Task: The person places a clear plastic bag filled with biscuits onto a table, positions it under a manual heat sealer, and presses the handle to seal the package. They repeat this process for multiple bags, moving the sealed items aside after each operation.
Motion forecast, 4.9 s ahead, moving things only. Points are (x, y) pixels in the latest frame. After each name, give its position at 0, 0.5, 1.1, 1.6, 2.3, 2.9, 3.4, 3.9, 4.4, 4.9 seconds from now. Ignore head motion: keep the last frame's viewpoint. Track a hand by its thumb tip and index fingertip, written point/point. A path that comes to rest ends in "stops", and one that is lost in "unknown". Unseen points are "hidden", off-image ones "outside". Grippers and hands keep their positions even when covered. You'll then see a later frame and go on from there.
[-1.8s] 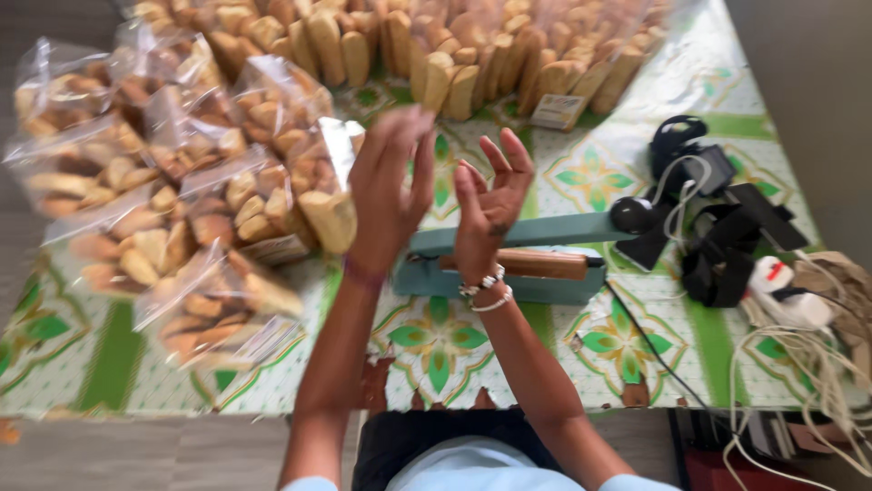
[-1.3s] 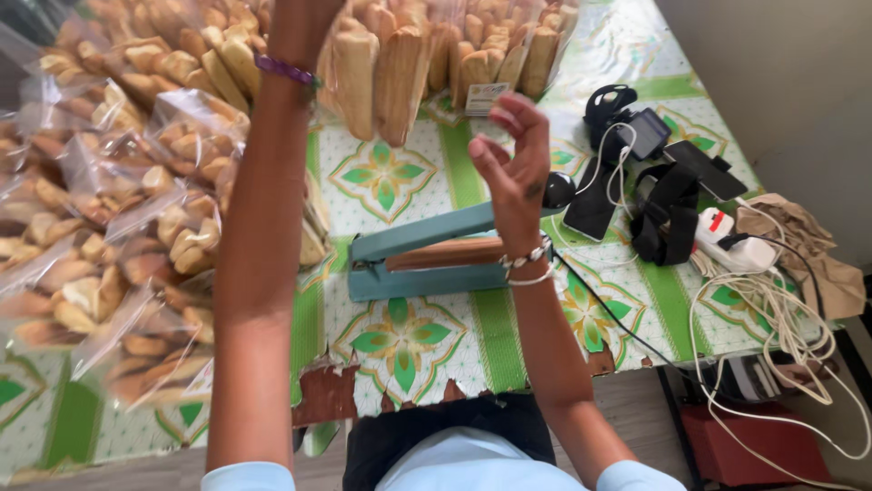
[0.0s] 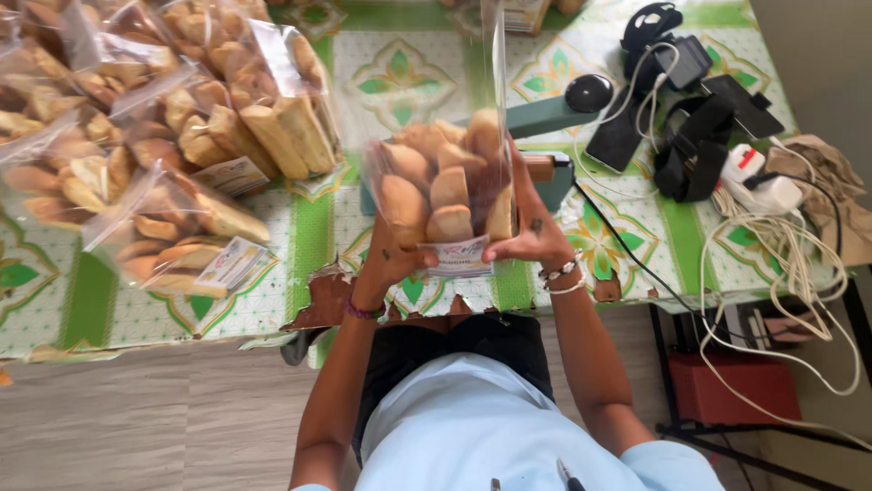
clear bag of biscuits: (441, 191) (477, 208) (479, 237) (477, 210) (478, 210) (474, 209) (472, 213) (475, 207) stops
left hand: (436, 251)/(401, 178) (442, 168)/(464, 151) (495, 214)/(519, 212) (437, 184)/(439, 164) (443, 159)/(441, 147) (439, 169)/(435, 155) (449, 200)/(459, 178) (445, 200)/(459, 184) (465, 193)/(463, 177) (452, 180)/(448, 175)
right hand: (477, 259)/(500, 127) (542, 196)/(536, 154) (590, 159)/(563, 159) (519, 163)/(502, 148) (514, 159)/(515, 149) (528, 176)/(531, 156) (517, 203)/(497, 180) (509, 201)/(504, 189) (507, 184)/(497, 171) (510, 175)/(508, 172)

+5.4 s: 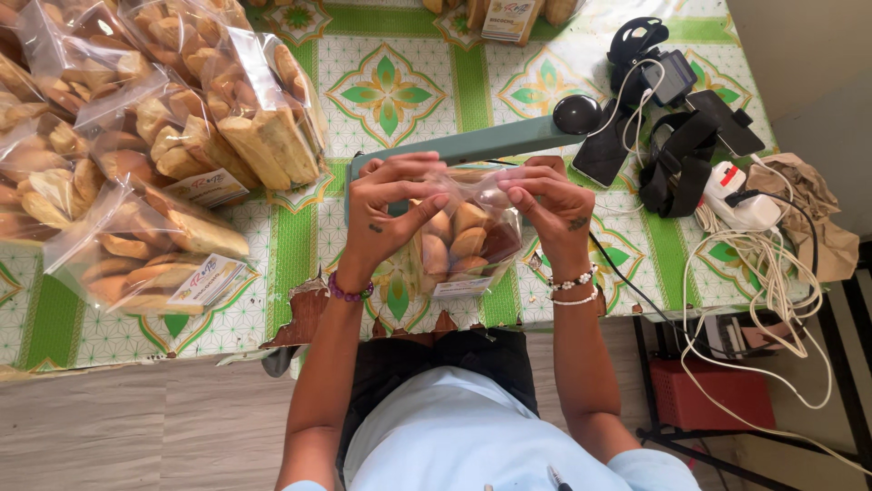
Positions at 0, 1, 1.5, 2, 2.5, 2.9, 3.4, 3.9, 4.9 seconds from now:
clear bag of biscuits: (466, 235) (454, 248) (455, 243) (457, 243) (450, 242) (451, 246) (457, 250) (455, 246) (537, 276)
left hand: (444, 198)/(440, 192) (428, 205)/(420, 204) (435, 202)/(419, 194) (448, 228)/(445, 201) (441, 206)/(429, 154) (457, 227)/(444, 184) (460, 227)/(452, 215) (443, 222)/(426, 171) (485, 240)/(518, 246)
right hand: (506, 192)/(506, 182) (489, 207)/(503, 174) (467, 213)/(468, 199) (473, 201)/(467, 191) (482, 214)/(460, 176) (482, 215)/(465, 179) (502, 225)/(476, 168) (481, 223)/(461, 190) (538, 201)/(536, 198)

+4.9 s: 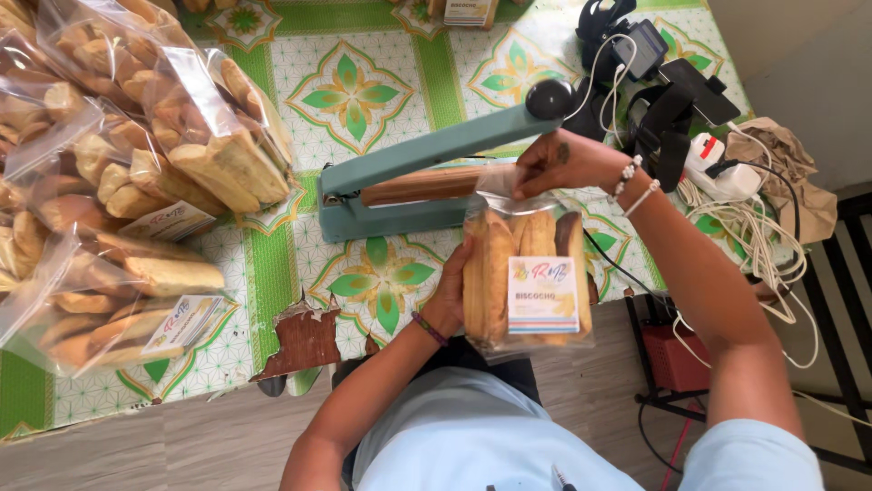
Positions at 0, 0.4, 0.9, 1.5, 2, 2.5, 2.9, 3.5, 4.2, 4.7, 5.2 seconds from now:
clear bag of biscuits: (526, 273) (488, 249) (465, 247) (463, 241) (462, 252) (460, 261) (459, 263) (463, 257) (464, 261) (460, 261) (454, 262)
left hand: (468, 240)/(503, 242) (422, 224)/(472, 221) (411, 229)/(451, 224) (413, 234)/(439, 231) (410, 233)/(436, 229) (406, 230)/(435, 223) (410, 235)/(435, 229) (410, 222)/(449, 216) (405, 225)/(441, 217) (402, 226)/(435, 219) (399, 226)/(428, 217)
right hand: (519, 197)/(517, 193) (469, 163)/(463, 153) (444, 166)/(445, 164) (434, 165)/(431, 164) (439, 148)/(435, 153) (447, 154)/(420, 145) (484, 155)/(458, 125) (486, 147)/(496, 129) (491, 158)/(502, 151) (489, 158)/(504, 157) (492, 159)/(502, 160)

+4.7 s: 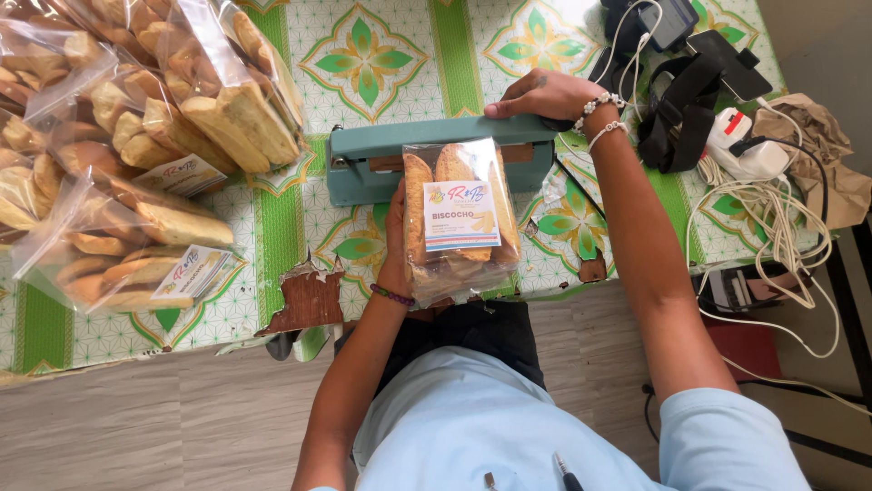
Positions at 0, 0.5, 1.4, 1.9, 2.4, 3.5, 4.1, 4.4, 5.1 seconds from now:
clear bag of biscuits: (458, 218) (454, 220) (451, 225) (454, 234) (464, 303) (431, 232) (203, 212) stops
clear bag of biscuits: outside outside outside outside outside outside outside outside (472, 39)
left hand: (403, 181)/(436, 176) (400, 182)/(430, 176) (400, 198)/(414, 187) (404, 194)/(436, 191) (391, 243)/(448, 212) (409, 236)/(379, 194) (284, 257)/(192, 220) (355, 218)/(310, 178) (486, 78)/outside
right hand: (490, 112)/(507, 115) (492, 112)/(505, 118) (496, 116)/(510, 118) (499, 90)/(478, 98) (487, 213)/(480, 200) (479, 206)/(505, 179) (425, 50)/(424, 4) outside (587, 41)/outside

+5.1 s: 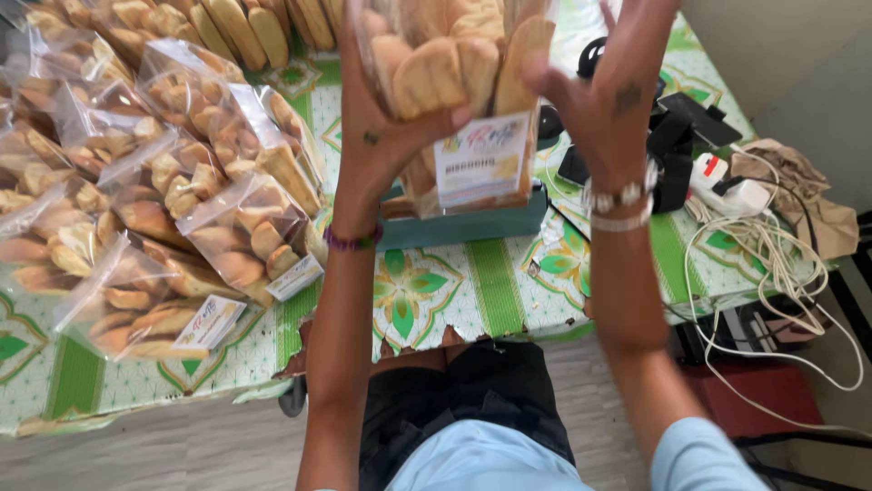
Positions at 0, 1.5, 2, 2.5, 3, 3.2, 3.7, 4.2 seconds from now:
clear bag of biscuits: (461, 102) (454, 244) (446, 250) (450, 247) (448, 254) (449, 254) (448, 255) (445, 260)
left hand: (470, 121)/(370, 8) (401, 185)/(401, 182) (421, 253)/(423, 208) (424, 232)/(430, 209) (418, 222)/(418, 219) (418, 223)/(412, 219) (436, 224)/(407, 180) (452, 235)/(440, 221)
right hand: (535, 85)/outside (481, 178)/(480, 173) (468, 250)/(463, 203) (477, 220)/(457, 204) (471, 212)/(471, 205) (472, 214)/(475, 212) (468, 213)/(495, 182) (469, 225)/(436, 176)

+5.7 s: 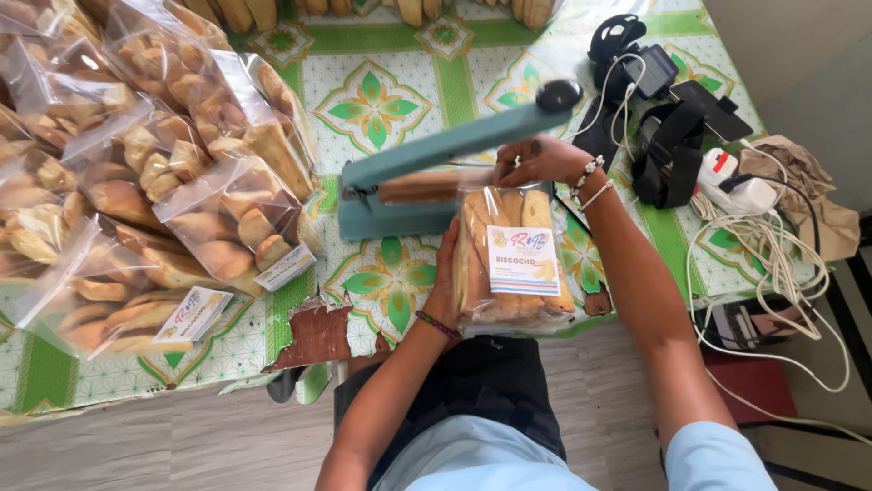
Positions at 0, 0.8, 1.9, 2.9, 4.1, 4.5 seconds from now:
clear bag of biscuits: (512, 256) (478, 246) (481, 246) (479, 252) stops
left hand: (455, 219)/(503, 213) (416, 211)/(453, 202) (423, 211)/(449, 204) stops
right hand: (502, 187)/(500, 181) (464, 147)/(468, 153) (447, 163)/(440, 155) (506, 15)/(467, 39) (495, 124)/(491, 146) (509, 139)/(473, 120)

